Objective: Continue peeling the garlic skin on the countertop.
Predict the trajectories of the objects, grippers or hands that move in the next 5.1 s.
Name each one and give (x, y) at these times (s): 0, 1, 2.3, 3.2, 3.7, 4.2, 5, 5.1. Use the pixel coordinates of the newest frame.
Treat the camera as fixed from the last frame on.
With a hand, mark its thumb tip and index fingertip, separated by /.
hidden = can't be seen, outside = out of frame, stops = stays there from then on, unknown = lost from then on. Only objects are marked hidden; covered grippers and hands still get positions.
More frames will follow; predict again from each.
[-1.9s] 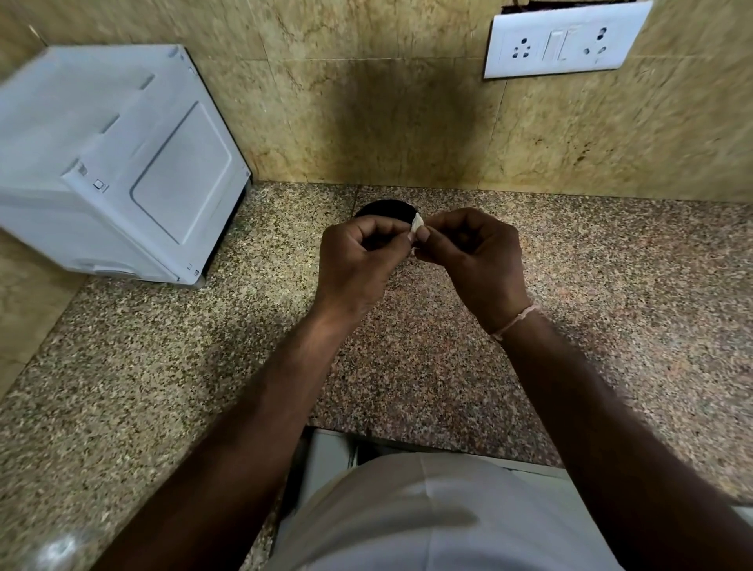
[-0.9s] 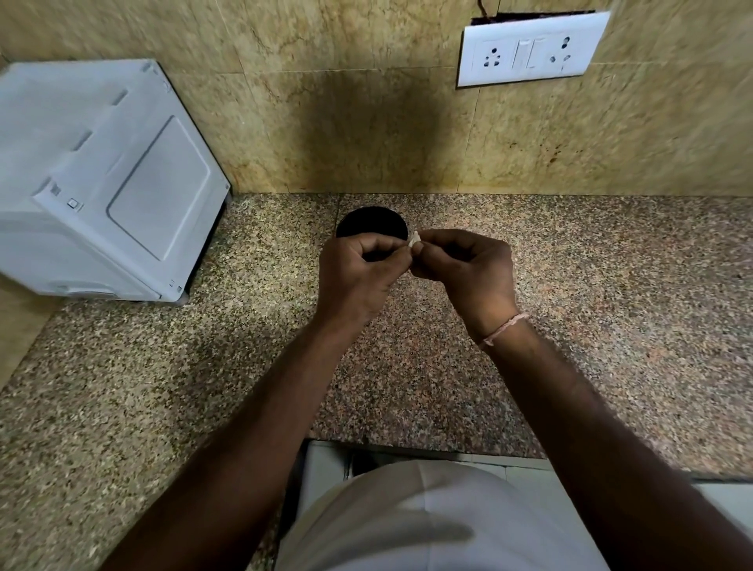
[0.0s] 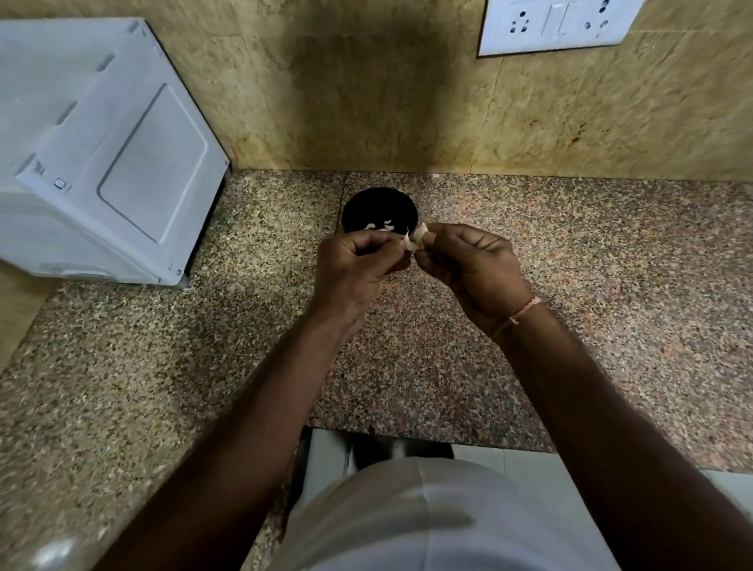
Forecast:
small garlic clove: (419, 233) (346, 337) hidden hidden hidden hidden (391, 342) (391, 343)
left hand: (402, 247)/(403, 244) (338, 344)/(342, 348) (387, 346)/(388, 358) (384, 341)/(387, 352) (383, 338)/(385, 349) (382, 338)/(385, 349) (390, 343)/(390, 343) (390, 344)/(392, 346)
right hand: (429, 241)/(423, 237) (358, 336)/(352, 322) (398, 329)/(387, 333) (395, 330)/(390, 333) (391, 334)/(394, 334) (390, 333)/(391, 334) (400, 337)/(397, 333) (403, 341)/(398, 338)

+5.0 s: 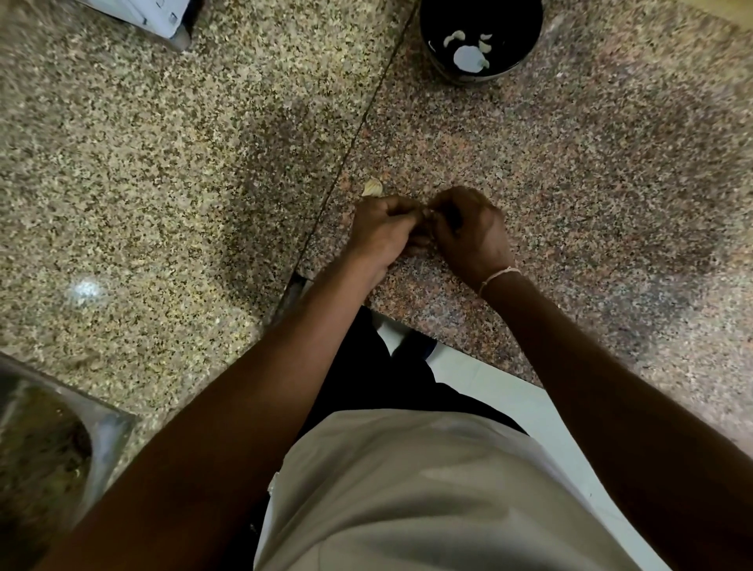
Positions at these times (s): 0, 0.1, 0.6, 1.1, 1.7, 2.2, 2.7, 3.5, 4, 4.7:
small garlic clove: (426, 214) (425, 216) (423, 217) (423, 218) (439, 213) (454, 202) (442, 216) (432, 208) (435, 207) (437, 199)
left hand: (424, 216)/(424, 216) (422, 217)/(425, 220) (419, 219)/(423, 224) (418, 217)/(423, 225) (415, 212)/(421, 222) (416, 214)/(421, 222) (421, 218)/(422, 217) (430, 213)/(426, 211) (431, 213)/(431, 211) (433, 207)/(433, 203)
right hand: (440, 212)/(438, 207) (441, 219)/(437, 212) (442, 222)/(436, 211) (437, 223)/(434, 210) (445, 213)/(444, 205) (460, 204)/(460, 195) (447, 219)/(448, 211) (442, 216)/(439, 200) (443, 213)/(442, 201) (444, 206)/(452, 193)

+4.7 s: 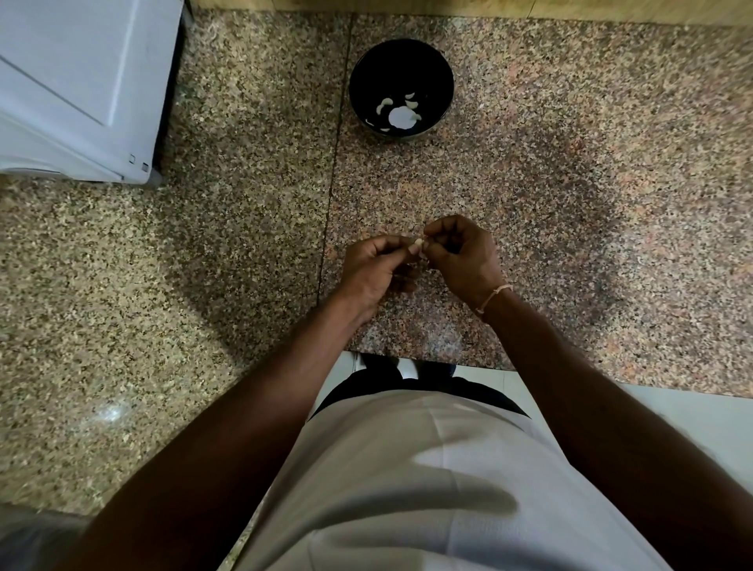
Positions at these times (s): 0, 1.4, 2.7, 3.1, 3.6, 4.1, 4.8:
right hand: (426, 248)/(429, 235) (428, 245)/(422, 240) (426, 243)/(429, 243) (426, 239)/(429, 243) (433, 237)/(437, 248) stops

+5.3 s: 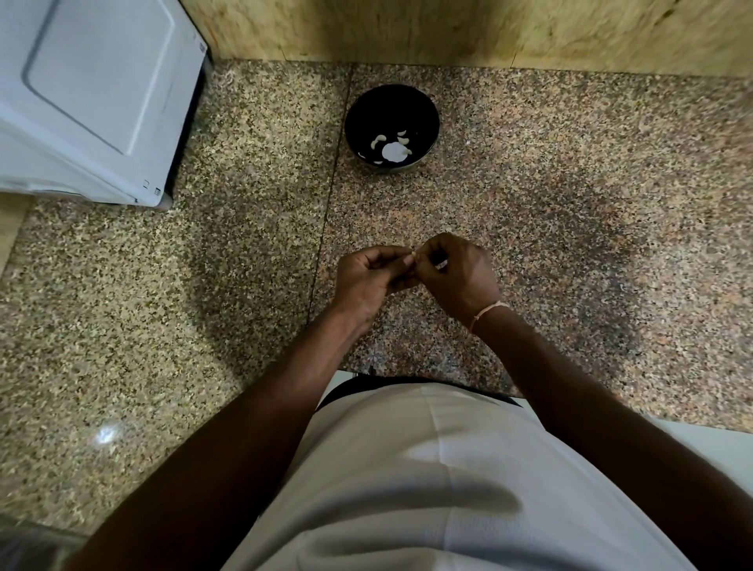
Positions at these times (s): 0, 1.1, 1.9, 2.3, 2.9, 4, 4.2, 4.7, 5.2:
small garlic clove: (413, 257) (401, 264) (400, 263) (404, 263) (405, 268) (404, 274) (404, 275) (407, 271) (405, 266)
left hand: (409, 265)/(409, 258) (397, 266)/(401, 262) (395, 268)/(398, 264) (398, 270)/(403, 262) (398, 275)/(404, 267) (397, 279)/(401, 270) (397, 281)/(402, 273) (399, 278)/(405, 267) (399, 272)/(403, 264)
right hand: (420, 255)/(424, 259) (424, 258)/(422, 268) (404, 268)/(407, 261) (409, 268)/(421, 255) (407, 274)/(424, 252) (405, 278)/(418, 251) (405, 281)/(417, 253) (407, 275)/(419, 252) (410, 269)/(421, 250)

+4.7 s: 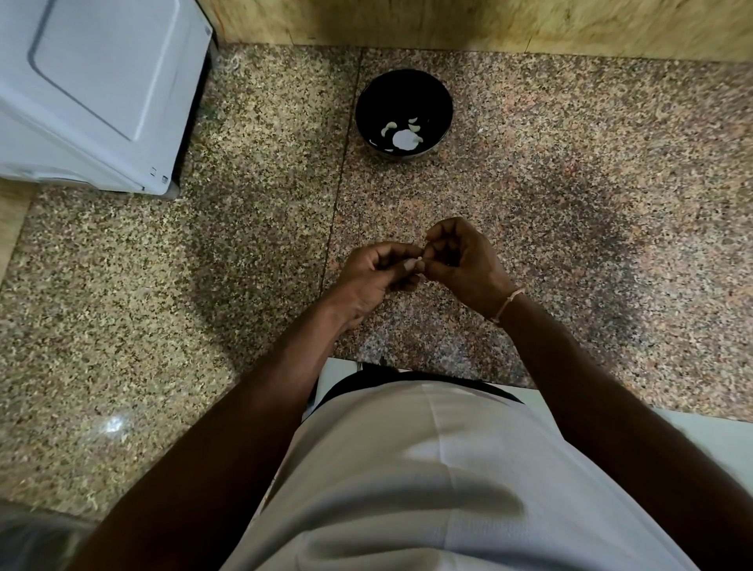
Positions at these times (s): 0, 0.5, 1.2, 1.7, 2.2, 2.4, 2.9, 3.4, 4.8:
small garlic clove: (420, 261) (418, 256) (413, 254) (399, 251) (389, 251) (394, 252) (406, 252) (407, 254) (407, 259)
left hand: (412, 268)/(418, 256) (411, 262)/(415, 254) (409, 258)/(410, 252) (394, 253)/(391, 249) (386, 255)/(383, 250) (391, 257)/(389, 251) (401, 258)/(403, 253) (400, 262)/(404, 260) (403, 261)/(405, 269)
right hand: (420, 265)/(432, 242) (423, 259)/(435, 240) (421, 269)/(431, 251) (421, 259)/(424, 256) (422, 261)/(413, 254) (414, 250)/(417, 254) (411, 261)/(415, 255) stops

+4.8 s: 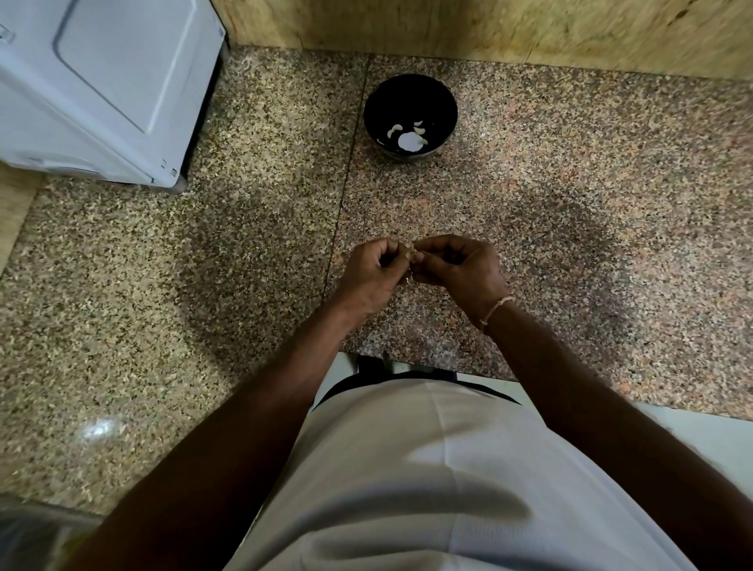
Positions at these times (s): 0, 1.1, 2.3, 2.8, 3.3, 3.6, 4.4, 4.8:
small garlic clove: (412, 253) (419, 260) (421, 259) (423, 257) (424, 261) (423, 263) (421, 262) (414, 261)
right hand: (419, 260)/(420, 251) (426, 263)/(423, 256) (427, 259)/(431, 248) (429, 257)/(430, 248) (427, 267)/(429, 249) (428, 270)/(434, 245) (421, 269)/(438, 236) (426, 254)/(428, 250)

